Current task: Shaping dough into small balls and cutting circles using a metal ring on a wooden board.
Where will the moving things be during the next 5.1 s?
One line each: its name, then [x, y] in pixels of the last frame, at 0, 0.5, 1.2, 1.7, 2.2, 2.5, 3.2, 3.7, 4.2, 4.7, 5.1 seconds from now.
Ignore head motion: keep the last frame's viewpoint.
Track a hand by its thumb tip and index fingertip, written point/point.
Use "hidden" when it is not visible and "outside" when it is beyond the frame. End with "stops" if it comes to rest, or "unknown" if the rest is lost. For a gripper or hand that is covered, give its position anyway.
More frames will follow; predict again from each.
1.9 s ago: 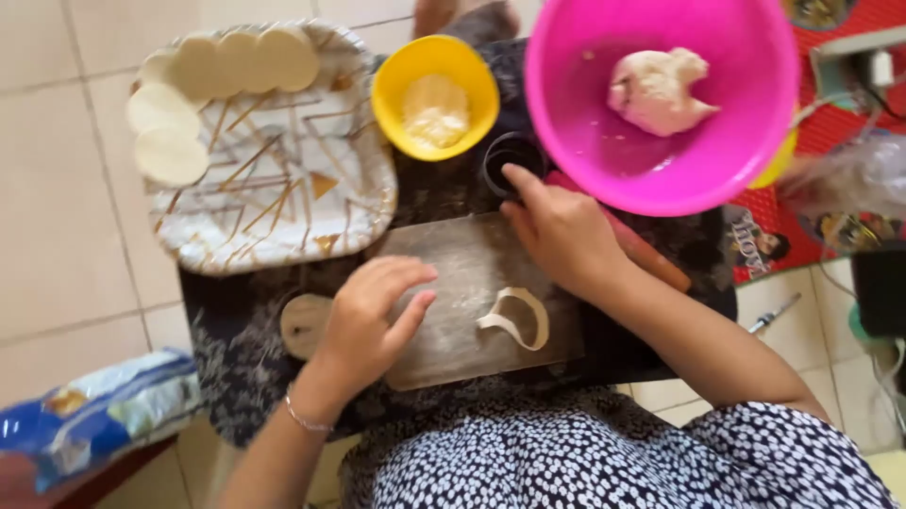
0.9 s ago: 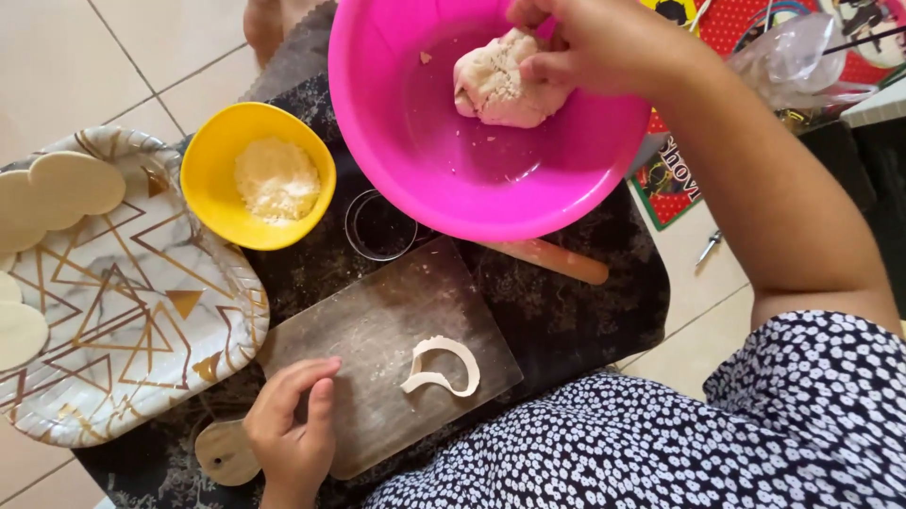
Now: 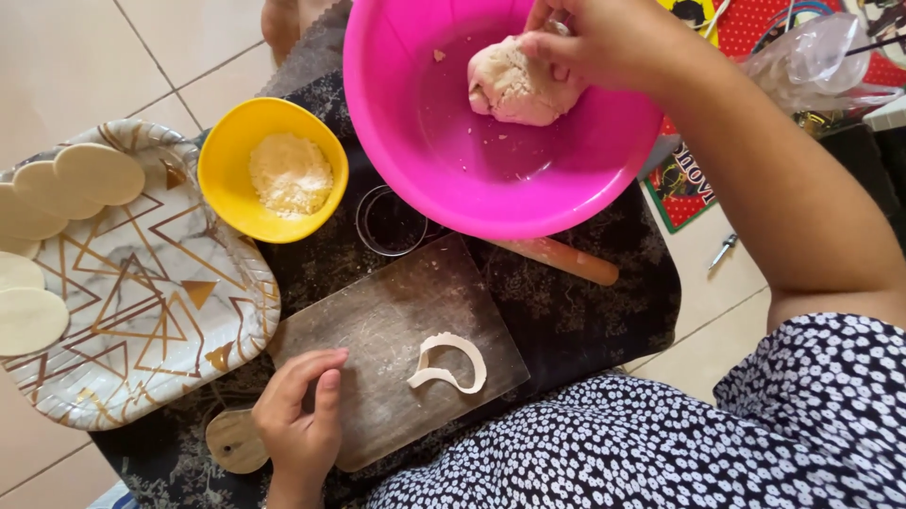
curved strip of dough scrap: [452, 359] [452, 359] [452, 359] [452, 381] hidden hidden hidden hidden hidden hidden hidden
small dough ball: hidden hidden [542, 80] [453, 340] [417, 376] [412, 336] [405, 315] [376, 349] [345, 386] [312, 425] [395, 311]
left hand: [341, 371]/[341, 359] [343, 369]/[340, 355] [465, 388]/[442, 332] [434, 390]/[439, 383] [399, 397]/[387, 400] [424, 400]/[426, 396] outside/[386, 429] [283, 322]/[339, 298] [227, 333]/[289, 340] [200, 368]/[314, 309] [285, 353]/[375, 277]
right hand: [533, 50]/[535, 50] [541, 50]/[538, 46] [531, 110]/[526, 72] [454, 350]/[443, 319] [423, 337]/[401, 322] [425, 280]/[384, 275] [368, 275]/[381, 310] [298, 392]/[324, 400] [303, 448]/[287, 446] [316, 508]/[270, 451] [401, 298]/[372, 282]

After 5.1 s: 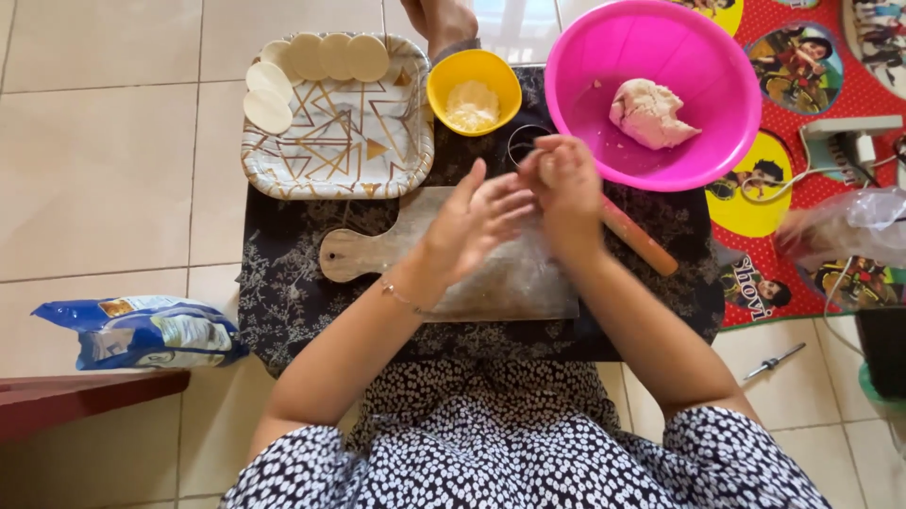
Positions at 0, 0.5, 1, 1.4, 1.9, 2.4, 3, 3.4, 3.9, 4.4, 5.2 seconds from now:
small dough ball: [548, 167] [549, 178] [549, 187] [564, 202] [547, 207] [558, 201] [572, 195] stops
left hand: [475, 156]/[523, 172] [433, 160]/[473, 171] [423, 154]/[468, 168] [423, 154]/[467, 167] [424, 154]/[468, 167] [425, 154]/[470, 167] stops
right hand: [565, 148]/[542, 146] [577, 141]/[558, 204] [566, 164]/[539, 176] [558, 188]/[548, 159] [546, 195]/[528, 184] [603, 144]/[577, 199] [567, 164]/[554, 180] [610, 141]/[588, 201] [560, 174]/[548, 167] [608, 142]/[588, 201] [580, 151]/[564, 195]

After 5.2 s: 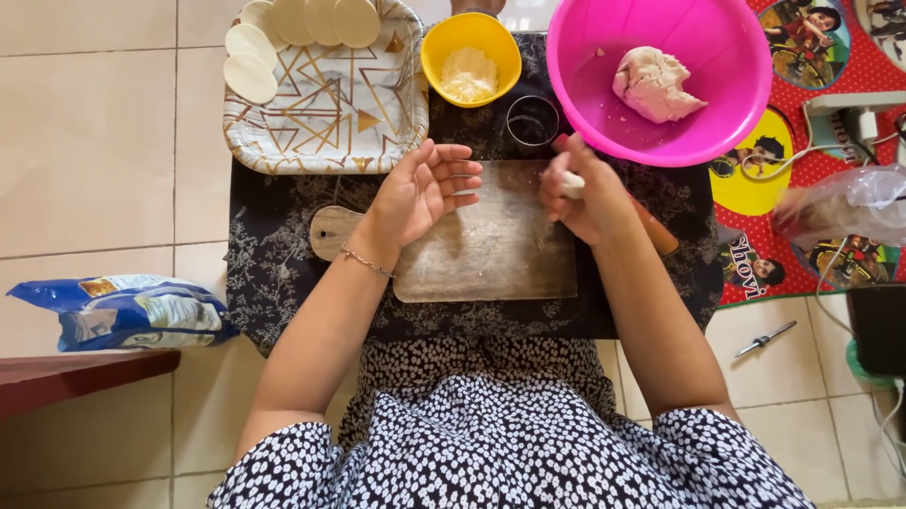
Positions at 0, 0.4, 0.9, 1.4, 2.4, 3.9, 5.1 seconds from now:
small dough ball: [571, 184] [550, 174] [561, 173] [572, 171] hidden hidden [554, 177]
right hand: [580, 134]/[562, 179] [563, 150]/[536, 154] [586, 130]/[583, 186] [589, 128]/[557, 151] [592, 135]/[577, 190] [592, 139]/[577, 180] [566, 159]/[545, 147]

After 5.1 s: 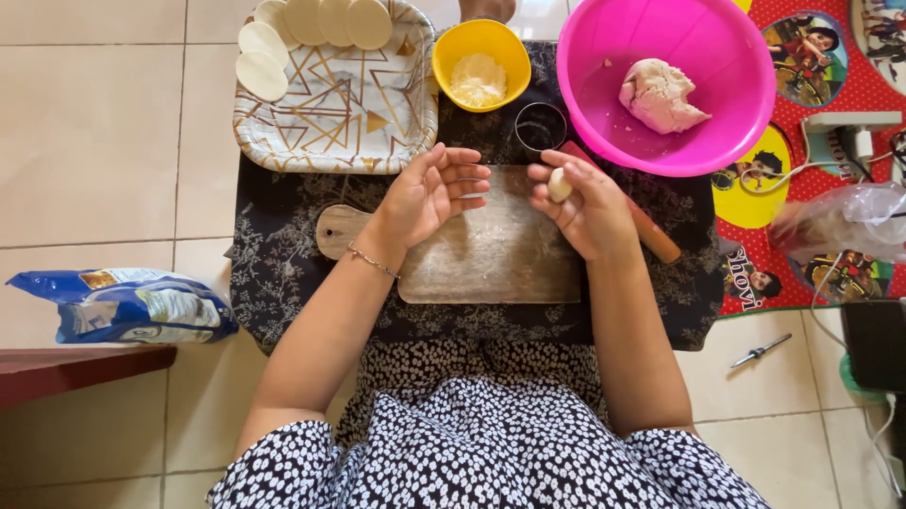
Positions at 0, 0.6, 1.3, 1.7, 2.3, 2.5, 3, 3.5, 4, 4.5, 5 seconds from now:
small dough ball: [559, 184] [572, 189] [583, 185] hidden hidden hidden hidden [487, 191] [415, 169] stops
left hand: [438, 140]/[477, 152] [438, 140]/[477, 153] [438, 141]/[477, 154] [438, 140]/[477, 153] [438, 140]/[477, 153] [439, 140]/[477, 152] [437, 139]/[476, 152] [443, 140]/[491, 166] [403, 125]/[418, 170] [408, 128]/[421, 154] [401, 128]/[429, 132]
right hand: [571, 166]/[551, 154] [575, 162]/[559, 164] [598, 150]/[571, 169] [598, 147]/[589, 202] [604, 148]/[591, 193] [598, 150]/[582, 186] [606, 147]/[584, 193] [515, 172]/[496, 138] [571, 167]/[534, 171] stops

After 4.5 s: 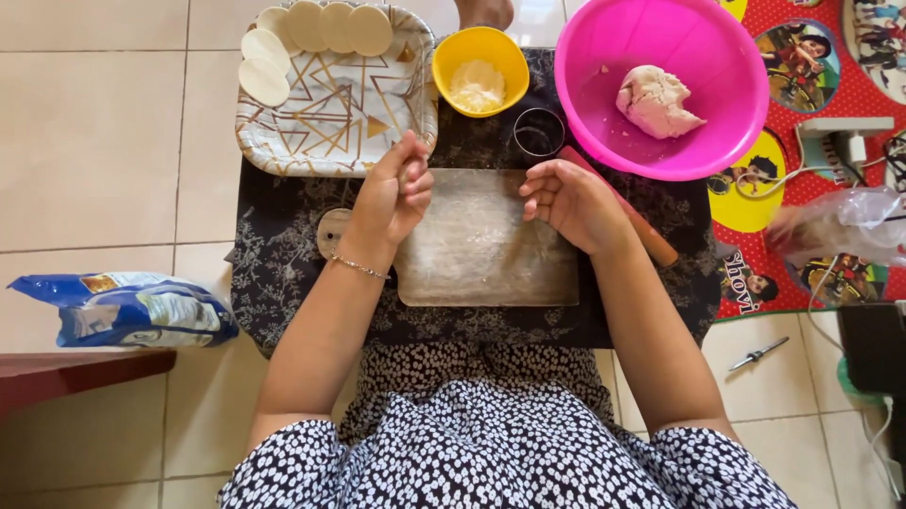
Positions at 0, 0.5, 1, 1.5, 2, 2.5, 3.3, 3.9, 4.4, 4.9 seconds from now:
small dough ball: [411, 170] [408, 171] [405, 176] [403, 172] [402, 168] [407, 164] [417, 156] [414, 158] [406, 174] [398, 190]
left hand: [406, 129]/[419, 154] [399, 128]/[428, 132] [385, 136]/[411, 141] [372, 123]/[393, 163] [389, 128]/[412, 140] [383, 137]/[410, 131] [403, 130]/[414, 126] [395, 139]/[402, 134] [365, 124]/[376, 166] [387, 126]/[403, 146]

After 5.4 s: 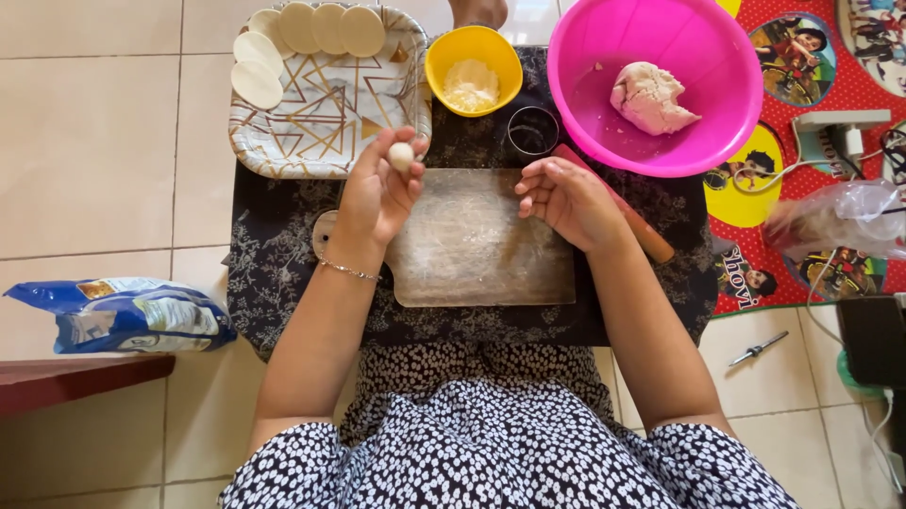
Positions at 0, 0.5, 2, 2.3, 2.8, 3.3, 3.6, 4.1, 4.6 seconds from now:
small dough ball: [401, 157] [406, 156] [394, 169] [393, 173] [391, 179] [387, 160] [373, 185] [382, 179] [389, 174]
left hand: [383, 128]/[406, 130] [392, 144]/[396, 130] [370, 123]/[400, 142] [343, 120]/[367, 178] [386, 127]/[412, 147] [376, 132]/[394, 127] [343, 125]/[369, 176] [345, 124]/[362, 174] [387, 130]/[396, 127]

